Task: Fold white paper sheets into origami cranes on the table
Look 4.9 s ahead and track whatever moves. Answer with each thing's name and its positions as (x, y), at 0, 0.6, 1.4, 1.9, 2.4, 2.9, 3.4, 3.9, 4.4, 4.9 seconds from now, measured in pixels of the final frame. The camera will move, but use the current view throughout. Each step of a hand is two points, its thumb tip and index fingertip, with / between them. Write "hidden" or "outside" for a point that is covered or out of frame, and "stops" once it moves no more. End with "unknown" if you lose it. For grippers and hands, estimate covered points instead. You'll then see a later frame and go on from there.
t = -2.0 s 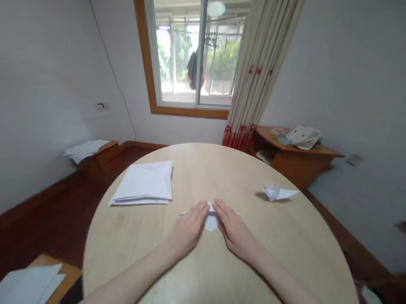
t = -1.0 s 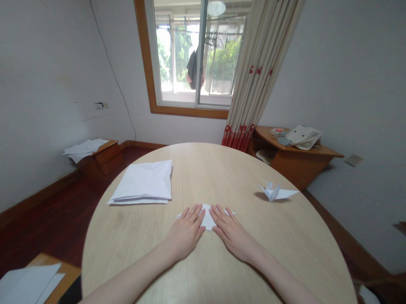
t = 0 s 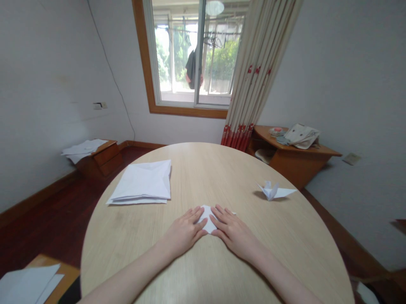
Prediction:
partly folded white origami paper: (207, 220) (208, 219) (208, 221) (209, 221) (209, 221) (210, 222) (211, 220) (210, 222) (210, 226) (206, 230)
left hand: (205, 233)/(209, 221) (206, 228)/(210, 229) (206, 224)/(204, 227) (205, 225)/(203, 223) (205, 229)/(202, 225) (200, 231)/(202, 226) (200, 226)/(207, 220) (202, 226)/(211, 221) (203, 231)/(208, 223) (208, 235)/(205, 219)
right hand: (213, 231)/(206, 217) (212, 229)/(205, 225) (213, 222)/(213, 227) (213, 222)/(215, 226) (220, 223)/(215, 221) (224, 223)/(213, 213) (223, 223)/(209, 214) (218, 227)/(208, 218) (216, 231)/(209, 229) (217, 232)/(211, 238)

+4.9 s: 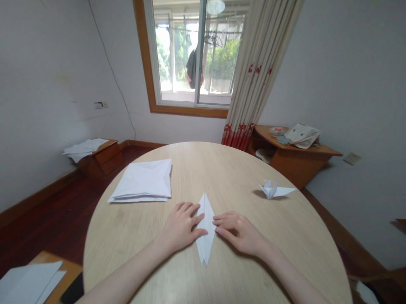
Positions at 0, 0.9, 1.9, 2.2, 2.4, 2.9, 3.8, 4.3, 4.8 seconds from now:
partly folded white origami paper: (206, 227) (208, 221) (209, 217) (210, 217) (209, 218) (210, 224) stops
left hand: (208, 232)/(205, 217) (201, 223)/(209, 223) (201, 226)/(210, 223) (200, 227)/(211, 224) (199, 226)/(211, 222) (207, 227)/(209, 227) (205, 228)/(212, 223) (206, 231)/(212, 227) (206, 228)/(211, 227)
right hand: (216, 229)/(211, 235) (216, 238)/(207, 240) (219, 225)/(213, 225) (216, 219)/(217, 224) (214, 219)/(217, 225) (214, 222)/(213, 229) (216, 224)/(218, 224) (220, 223)/(215, 223) (214, 230)/(211, 227)

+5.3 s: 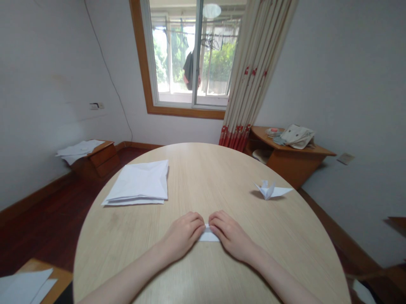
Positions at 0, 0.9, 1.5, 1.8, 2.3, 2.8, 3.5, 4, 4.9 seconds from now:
partly folded white origami paper: (207, 233) (205, 233) (204, 227) (206, 223) (207, 225) (207, 229) stops
left hand: (203, 226)/(205, 232) (207, 238)/(195, 226) (203, 227)/(196, 224) (201, 226)/(206, 222) (203, 228)/(209, 224) (206, 231)/(208, 231) (205, 231)/(207, 231) (202, 233)/(205, 229) (202, 235)/(206, 231)
right hand: (211, 225)/(208, 232) (212, 226)/(213, 228) (212, 224)/(209, 226) (213, 223)/(211, 227) (212, 228)/(211, 234) (210, 235)/(209, 238) (212, 229)/(210, 236) (213, 235)/(209, 233) (210, 227)/(206, 231)

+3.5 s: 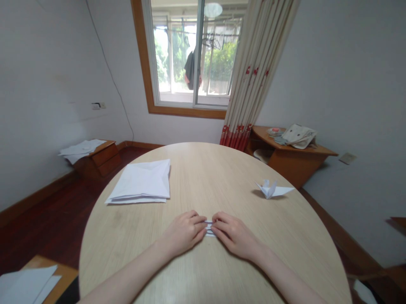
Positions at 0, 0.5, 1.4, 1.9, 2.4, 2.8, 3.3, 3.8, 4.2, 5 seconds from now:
partly folded white origami paper: (209, 228) (209, 229) (209, 230) (209, 228) (208, 226) (205, 221) (205, 217) (204, 220) (206, 226) (205, 229)
left hand: (207, 229)/(209, 229) (204, 231)/(207, 228) (204, 234)/(208, 229) (201, 229)/(205, 224) (203, 227)/(207, 222) (200, 222)/(204, 214) (202, 223)/(203, 208) (199, 218)/(203, 204) (197, 215)/(197, 203) (196, 224)/(205, 216)
right hand: (214, 228)/(212, 234) (215, 233)/(211, 232) (212, 225)/(208, 229) (213, 221)/(211, 221) (212, 224)/(204, 220) (211, 225)/(202, 211) (211, 223)/(205, 207) (212, 227)/(202, 217) (219, 234)/(200, 225) (214, 230)/(201, 219)

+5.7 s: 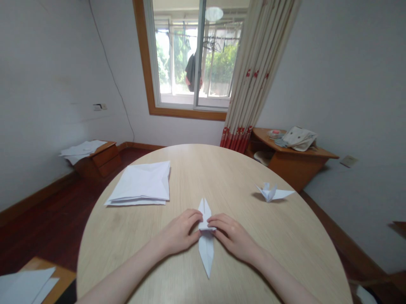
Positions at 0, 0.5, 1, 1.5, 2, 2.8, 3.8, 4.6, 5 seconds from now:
left hand: (201, 231)/(206, 224) (202, 225)/(205, 218) (200, 224)/(205, 210) (201, 224)/(206, 218) (202, 224)/(206, 219) (202, 228)/(205, 221) (202, 224)/(204, 226) (204, 225)/(209, 224) (210, 240)/(211, 229)
right hand: (214, 228)/(206, 229) (214, 222)/(209, 213) (215, 221)/(207, 217) (213, 222)/(204, 217) (213, 223)/(206, 214) (213, 222)/(204, 209) (211, 228)/(205, 210) (214, 225)/(206, 226) (214, 225)/(208, 224)

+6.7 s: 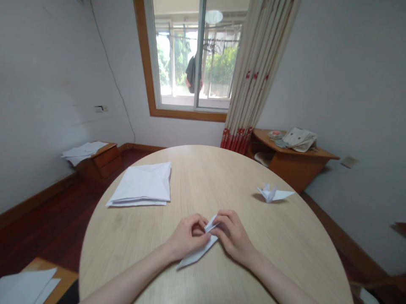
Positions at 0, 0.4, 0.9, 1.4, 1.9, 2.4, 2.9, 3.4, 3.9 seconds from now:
partly folded white origami paper: (204, 241) (202, 238) (206, 238) (206, 238) (207, 240) (207, 222) stops
left hand: (211, 237)/(206, 233) (200, 230)/(196, 231) (201, 227)/(196, 233) (198, 229)/(205, 229) (199, 237)/(206, 231) (203, 232)/(207, 234) (203, 225)/(203, 224) (201, 226)/(206, 220) (205, 235)/(208, 224)
right hand: (215, 226)/(213, 225) (218, 221)/(213, 212) (215, 225)/(207, 227) (216, 227)/(207, 230) (214, 234)/(208, 231) (212, 229)/(209, 233) (213, 225)/(209, 221) (213, 226)/(210, 206) (212, 225)/(206, 208)

